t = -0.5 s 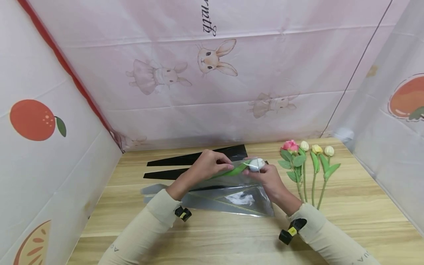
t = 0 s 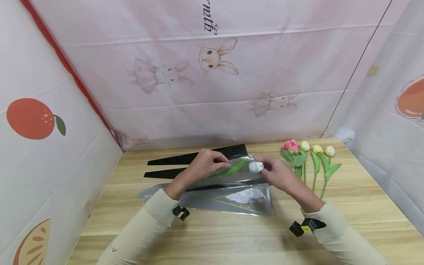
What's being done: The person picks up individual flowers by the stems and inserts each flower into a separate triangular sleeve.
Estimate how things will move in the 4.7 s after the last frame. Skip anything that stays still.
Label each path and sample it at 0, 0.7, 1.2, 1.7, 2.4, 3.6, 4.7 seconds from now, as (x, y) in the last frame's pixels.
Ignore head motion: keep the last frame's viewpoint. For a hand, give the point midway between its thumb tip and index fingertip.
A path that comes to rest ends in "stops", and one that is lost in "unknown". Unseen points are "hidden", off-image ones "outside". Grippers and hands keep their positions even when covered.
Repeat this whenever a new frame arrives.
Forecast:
pale blue tulip: (229, 171) (227, 170) (228, 171) (226, 171) (225, 173) (224, 175) (223, 195)
gray translucent triangular sleeve: (217, 178) (214, 177) (213, 177) (214, 177) (213, 177) (212, 179) (210, 197)
left hand: (227, 166) (227, 165) (227, 166) (228, 165) (229, 166) (226, 166) (229, 183)
right hand: (254, 168) (256, 156) (262, 146) (257, 146) (253, 148) (248, 186) (252, 214)

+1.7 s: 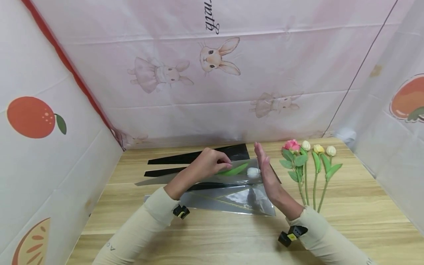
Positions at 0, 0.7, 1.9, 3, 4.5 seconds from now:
pale blue tulip: (227, 172) (226, 174) (224, 176) (223, 195) (218, 217)
gray translucent triangular sleeve: (215, 177) (214, 178) (212, 179) (211, 198) (203, 221)
left hand: (229, 166) (230, 167) (227, 168) (229, 184) (225, 203)
right hand: (259, 148) (254, 150) (249, 187) (253, 215) (251, 238)

